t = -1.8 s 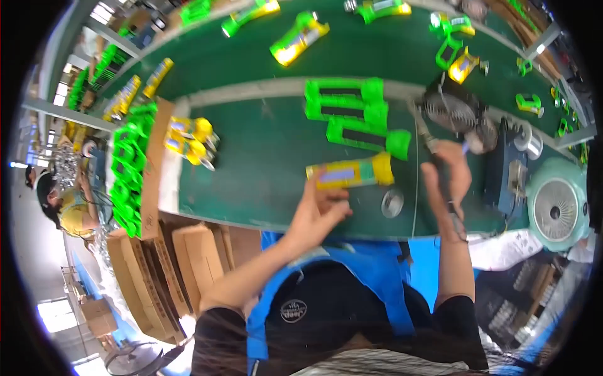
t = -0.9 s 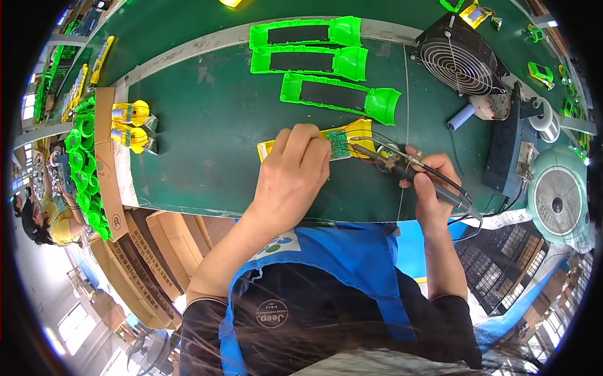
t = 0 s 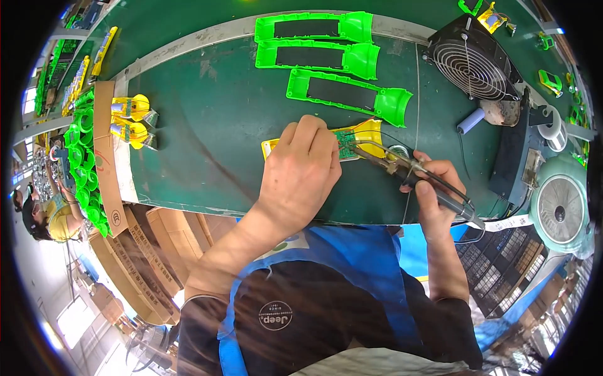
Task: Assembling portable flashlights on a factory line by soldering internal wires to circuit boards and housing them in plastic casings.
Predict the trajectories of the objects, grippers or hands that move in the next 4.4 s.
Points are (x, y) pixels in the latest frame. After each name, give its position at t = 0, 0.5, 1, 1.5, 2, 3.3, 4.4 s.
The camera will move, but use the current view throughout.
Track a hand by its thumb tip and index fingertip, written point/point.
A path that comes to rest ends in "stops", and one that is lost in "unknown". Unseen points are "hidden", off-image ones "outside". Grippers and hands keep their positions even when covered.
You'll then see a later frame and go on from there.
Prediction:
soldering iron with solder feed tube: (415, 180) (413, 181) (411, 183) (414, 182) (417, 182) (388, 107) (408, 150)
yellow flashlight body with circuit board: (335, 144) (338, 142) (336, 143) (337, 143) (338, 143) (343, 152) (301, 168)
green flashlight casing with solar panel: (348, 95) (348, 95) (348, 95) (348, 95) (348, 95) (345, 98) (366, 133)
left hand: (324, 150)/(329, 145) (326, 152)/(331, 144) (325, 153)/(329, 145) (325, 152)/(329, 147) (326, 152)/(330, 147) (329, 156)/(327, 154) (315, 117)/(316, 111)
right hand: (416, 180)/(421, 172) (416, 184)/(420, 171) (412, 185)/(418, 174) (418, 183)/(420, 170) (420, 183)/(423, 174) (371, 109)/(385, 90) (388, 150)/(405, 136)

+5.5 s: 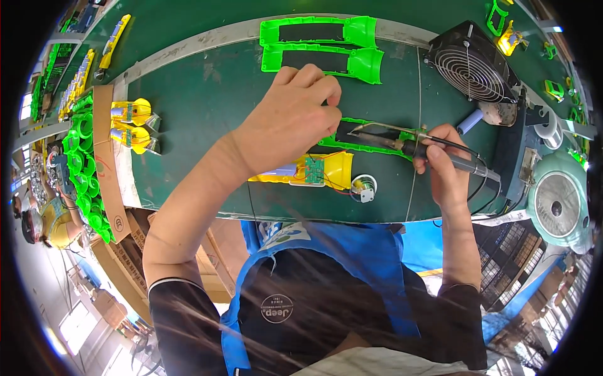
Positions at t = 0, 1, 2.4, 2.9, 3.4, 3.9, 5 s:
soldering iron with solder feed tube: (420, 150) (420, 152) (439, 152) (437, 153) (438, 152) (433, 118) (431, 162)
yellow flashlight body with circuit board: (303, 170) (303, 170) (303, 170) (303, 170) (303, 170) (318, 167) (347, 181)
green flashlight casing with solar panel: (363, 137) (367, 137) (372, 137) (371, 136) (374, 136) (378, 137) (350, 146)
left hand: (321, 128)/(321, 128) (329, 130)/(328, 127) (326, 127)/(325, 127) (325, 126)/(322, 128) (325, 133)/(330, 133) (347, 158)/(354, 156) (346, 151)/(349, 149)
right hand: (430, 146)/(427, 140) (415, 143)/(415, 138) (447, 153)/(443, 143) (447, 159)/(445, 146) (447, 158)/(445, 146) (434, 118)/(433, 106) (422, 157)/(427, 150)

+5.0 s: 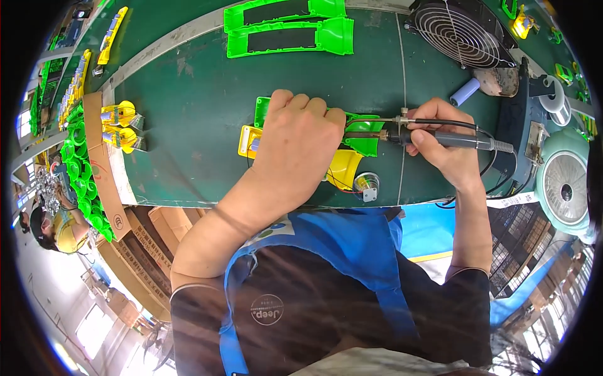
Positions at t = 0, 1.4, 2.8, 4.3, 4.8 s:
soldering iron with solder feed tube: (419, 138) (400, 142) (402, 168) (430, 92) (408, 68)
yellow flashlight body with circuit board: (325, 164) (318, 169) (318, 164) (300, 161) (316, 163)
green flashlight casing with solar panel: (325, 125) (332, 133) (319, 121) (320, 122) (314, 176)
green flashlight casing with solar panel: (288, 39) (288, 39) (288, 39) (288, 39) (317, 46)
left hand: (322, 132)/(325, 129) (332, 136)/(330, 134) (302, 164)/(301, 164) (292, 112)/(291, 94) (286, 189)/(288, 159)
right hand: (409, 133)/(414, 125) (394, 150)/(403, 134) (402, 161)/(404, 155) (420, 105)/(434, 77) (383, 67)/(400, 44)

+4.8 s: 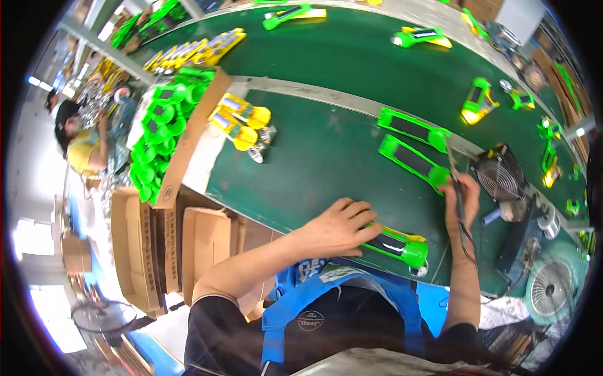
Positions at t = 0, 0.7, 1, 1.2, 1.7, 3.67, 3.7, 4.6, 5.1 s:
soldering iron with solder feed tube: (459, 193) (450, 207) (448, 203) (454, 195) (443, 196) (445, 250) stops
yellow flashlight body with circuit board: (391, 237) (383, 63) (386, 76) (386, 76) (386, 76) hidden hidden hidden hidden
green flashlight casing with solar panel: (388, 244) (374, 56) (383, 65) (383, 65) (383, 65) hidden hidden hidden hidden
yellow flashlight body with circuit board: (222, 47) (222, 47) (222, 47) (226, 49) (268, 71) (405, 207) stops
green flashlight casing with solar panel: (415, 162) (426, 174) (417, 178) (417, 181) (410, 177) (415, 165) stops
left hand: (359, 249)/(377, 227) (365, 83)/(354, 54) (258, 53)/(245, 36) (224, 57)/(216, 41) (273, 75)/(281, 51) (395, 214)/(400, 210) stops
right hand: (445, 188)/(459, 177) (438, 212)/(453, 201) (439, 210)/(447, 197) (444, 209)/(454, 198) (438, 201)/(448, 190) (448, 245)/(450, 244) stops

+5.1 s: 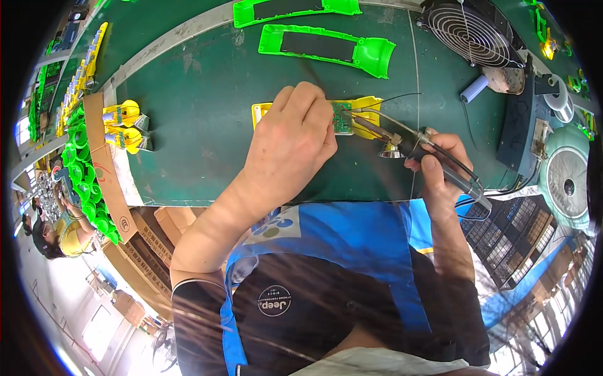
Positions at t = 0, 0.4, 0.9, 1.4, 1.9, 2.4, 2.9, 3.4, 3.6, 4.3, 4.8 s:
soldering iron with solder feed tube: (419, 155) (440, 129) (433, 71) (410, 90) (417, 98) (412, 100) (409, 100) (439, 95) (447, 99) (450, 102) (428, 55)
yellow flashlight body with circuit board: (332, 118) (331, 117) (309, 130) (274, 136) (274, 136) (274, 136) (274, 136) (274, 136) (274, 136) (274, 136) (287, 135)
green flashlight casing with solar panel: (324, 48) (324, 48) (324, 48) (352, 85) (357, 90) stops
left hand: (320, 125)/(324, 120) (322, 124)/(324, 118) (303, 140)/(302, 131) (316, 91)/(316, 87) (308, 85)/(307, 83) (303, 87)/(305, 84) (303, 87)/(309, 84) (305, 87)/(306, 84) (300, 86)/(307, 85) (304, 90)/(308, 85) (302, 135)/(315, 126)
right hand: (423, 154)/(426, 145) (442, 148)/(454, 126) (436, 81)/(444, 56) (396, 96)/(407, 79) (409, 88)/(408, 89) (404, 91)/(404, 90) (402, 94)/(401, 91) (446, 90)/(437, 85) (461, 99)/(452, 91) (462, 108)/(459, 97) (426, 55)/(427, 45)

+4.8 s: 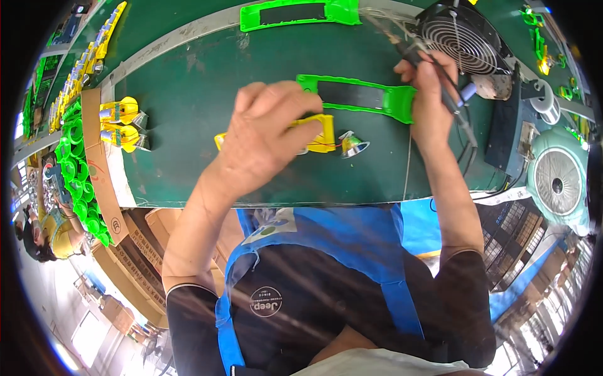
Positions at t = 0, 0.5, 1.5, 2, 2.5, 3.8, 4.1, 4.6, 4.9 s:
soldering iron with solder feed tube: (422, 64) (439, 104) (427, 111) (455, 123) (414, 132) (444, 121) (435, 138) (410, 140) (407, 147)
yellow flashlight body with circuit board: (287, 137) (305, 144) (303, 142) (305, 141) (304, 141) (309, 142) (309, 142) (323, 148) (323, 149)
green flashlight casing with solar panel: (354, 96) (340, 113) (339, 114) (340, 114) (337, 113) (333, 105) stops
left hand: (303, 137)/(316, 128) (335, 127)/(344, 121) (337, 114)/(335, 120) (343, 115)/(339, 121) (343, 114)/(337, 119) (259, 169)/(257, 159) (291, 154)/(300, 147) (309, 150)/(311, 149) (310, 149)/(311, 148)
right hand: (420, 64)/(422, 54) (453, 111)/(442, 97) (419, 108)/(417, 104) (456, 121)/(451, 113) (401, 144)/(412, 121) (460, 135)/(453, 118) (449, 145)/(441, 127) (410, 133)/(406, 128) (404, 141)/(403, 134)

